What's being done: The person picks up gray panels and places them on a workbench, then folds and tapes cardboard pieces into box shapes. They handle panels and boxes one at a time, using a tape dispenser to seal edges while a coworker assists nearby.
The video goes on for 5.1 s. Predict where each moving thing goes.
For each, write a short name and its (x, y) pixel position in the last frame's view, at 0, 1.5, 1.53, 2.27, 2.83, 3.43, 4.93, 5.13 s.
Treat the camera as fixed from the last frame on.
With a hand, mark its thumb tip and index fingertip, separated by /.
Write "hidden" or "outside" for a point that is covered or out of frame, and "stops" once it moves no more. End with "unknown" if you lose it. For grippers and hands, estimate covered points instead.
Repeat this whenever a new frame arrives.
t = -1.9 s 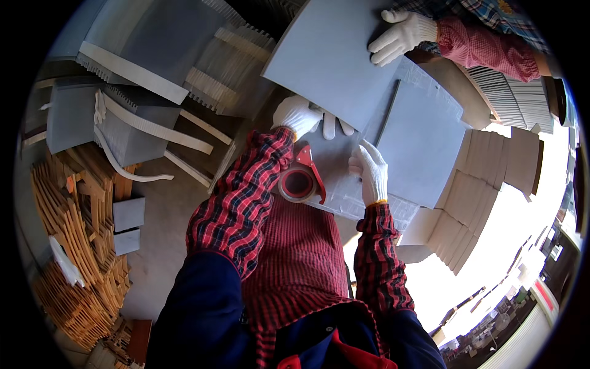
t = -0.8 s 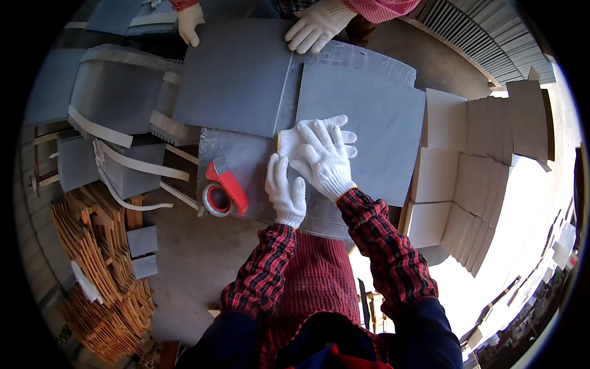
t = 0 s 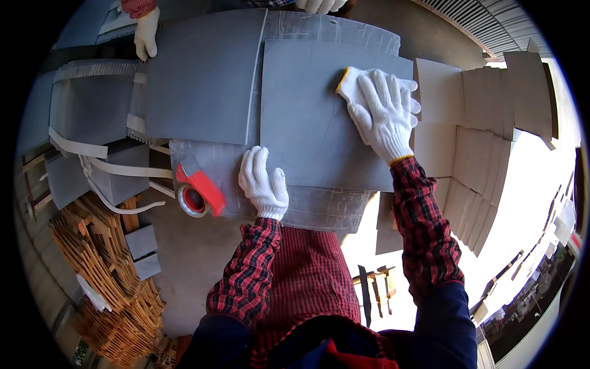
white work glove with yellow cuff: (371, 89) (349, 169) (364, 167) (401, 163) (305, 199) (282, 156) hidden hidden
left hand: (277, 168)/(263, 150) (264, 169)/(256, 149) (266, 169)/(259, 149) (287, 165)/(275, 148) (293, 243)/(286, 228) (199, 276)/(204, 268) (124, 196)/(134, 196) (123, 197)/(132, 199)
right hand: (355, 105)/(365, 80) (341, 177)/(345, 163) (355, 177)/(359, 162) (396, 173)/(402, 162) (310, 207)/(311, 192) (286, 150)/(288, 137) (128, 167)/(133, 159) (118, 156)/(133, 146)

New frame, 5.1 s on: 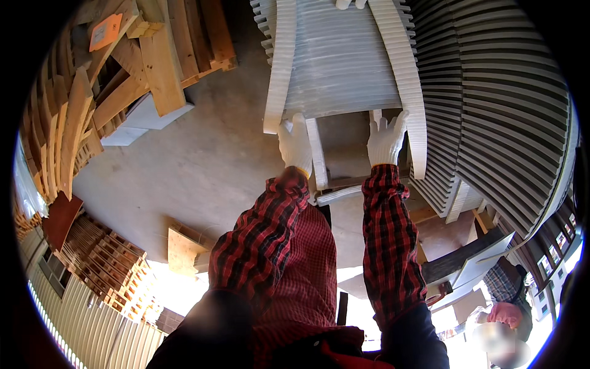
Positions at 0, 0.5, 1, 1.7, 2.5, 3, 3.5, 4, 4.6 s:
white work glove with yellow cuff: (350, 3) (350, 3) (350, 3) (350, 3) (350, 3) (350, 3) (393, 24) (308, 53) (401, 144)
square gray panel: (339, 113) (345, 128) (352, 178) (318, 279) (336, 80) (335, 82) (327, 84) (352, 81) (329, 82)
left hand: (298, 115)/(287, 118) (309, 146)/(299, 135) (306, 193)/(315, 177) (293, 344)/(282, 328) (271, 32)/(250, 45) (274, 41)/(258, 55) (274, 40)/(264, 53) (223, 49)/(257, 57) (272, 41)/(265, 55)
right hand: (404, 113)/(399, 111) (389, 123)/(386, 121) (377, 180)/(369, 176) (363, 225)/(349, 210) (410, 102)/(408, 102) (436, 36)/(443, 43) (396, 36)/(399, 40) (247, 64)/(244, 35) (355, 105)/(379, 87)

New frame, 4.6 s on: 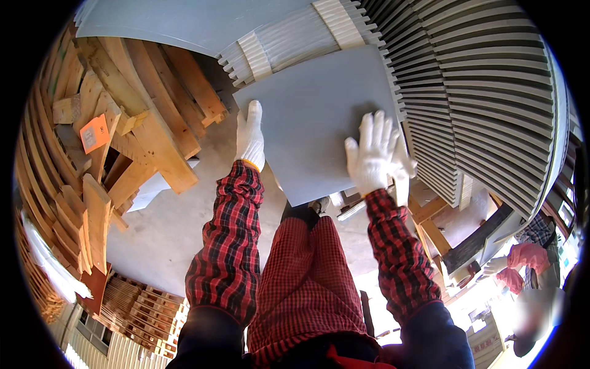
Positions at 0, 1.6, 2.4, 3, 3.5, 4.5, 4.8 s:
white work glove with yellow cuff: (398, 161) (399, 81) (401, 135) (338, 17) stops
square gray panel: (318, 125) (305, 124) (315, 119) (327, 122) (338, 159) (383, 323) (388, 325)
left hand: (254, 100)/(251, 108) (244, 100)/(255, 103) (249, 103)/(251, 107) (297, 91)/(282, 63) (318, 118)/(286, 116) (399, 326)/(387, 313) (411, 322)/(403, 305)
right hand: (347, 138)/(365, 113) (330, 81)/(337, 52) (387, 144)/(386, 124) (388, 163)/(390, 154) (378, 204)/(362, 199) (383, 333)/(378, 324) (386, 336)/(382, 328)

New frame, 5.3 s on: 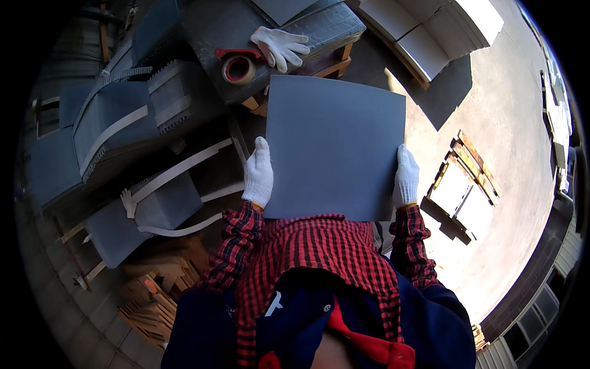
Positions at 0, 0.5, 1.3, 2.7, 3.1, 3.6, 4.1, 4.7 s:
square gray panel: (335, 148) (372, 98) (358, 52) outside outside outside outside outside
left hand: (257, 139)/(269, 146) (291, 90)/(302, 110) (289, 41)/(284, 48) (257, 7)/(262, 21) (256, 7)/(248, 21) (260, 0)/(251, 8) outside outside
right hand: (401, 147)/(393, 148) (429, 105)/(418, 108) (424, 70)/(412, 77) outside outside outside outside outside

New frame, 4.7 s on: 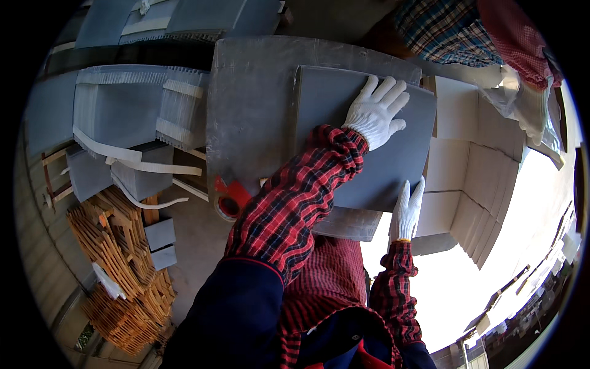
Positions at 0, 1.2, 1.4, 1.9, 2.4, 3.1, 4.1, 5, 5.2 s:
left hand: (399, 119)/(399, 92) (300, 145)/(287, 131) (300, 160)/(288, 150) (269, 242)/(275, 220) (293, 301)/(299, 293) (235, 305)/(244, 302) (147, 233)/(156, 231) (146, 189)/(157, 193) (144, 191)/(154, 195)
right hand: (408, 183)/(422, 177) (410, 184)/(413, 174) (409, 175)/(412, 166) (416, 221)/(405, 209) (294, 284)/(262, 268) (222, 268)/(225, 266) (158, 207)/(166, 206) (147, 166)/(161, 153) (146, 166)/(161, 155)

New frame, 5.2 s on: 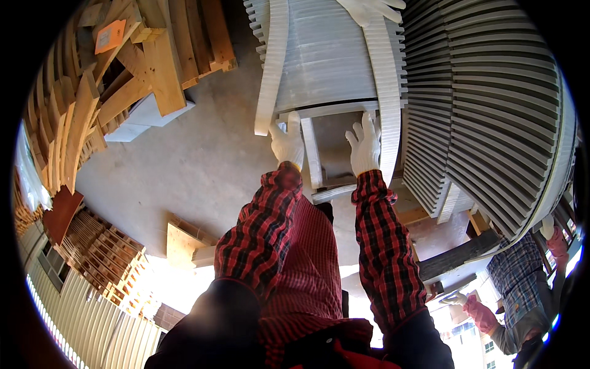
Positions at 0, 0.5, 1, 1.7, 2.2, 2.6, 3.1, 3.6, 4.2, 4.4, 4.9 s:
white work glove with yellow cuff: (371, 9) (371, 9) (371, 9) (371, 9) (371, 9) (371, 9) outside (386, 84) (383, 55) (273, 59) (313, 59)
square gray panel: (330, 109) (336, 119) (333, 130) (302, 191) (298, 140) (327, 99) (315, 95) (318, 96) (311, 99) (336, 99) (325, 100)
left hand: (294, 113)/(277, 117) (295, 119)/(289, 128) (301, 141)/(295, 141) (238, 192)/(254, 181) (227, 145)/(247, 142) (258, 94)/(263, 98) (262, 96)/(259, 107) (264, 97)/(269, 105) (261, 98)/(262, 103) (262, 95)/(264, 100) (262, 91)/(263, 96)
right hand: (367, 116)/(375, 118) (364, 125)/(370, 121) (356, 146)/(352, 137) (323, 203)/(330, 195) (364, 131)/(366, 120) (383, 107)/(395, 101) outside (377, 72)/(385, 64) (344, 81)/(366, 44) (275, 86)/(263, 48) (317, 101)/(301, 59)

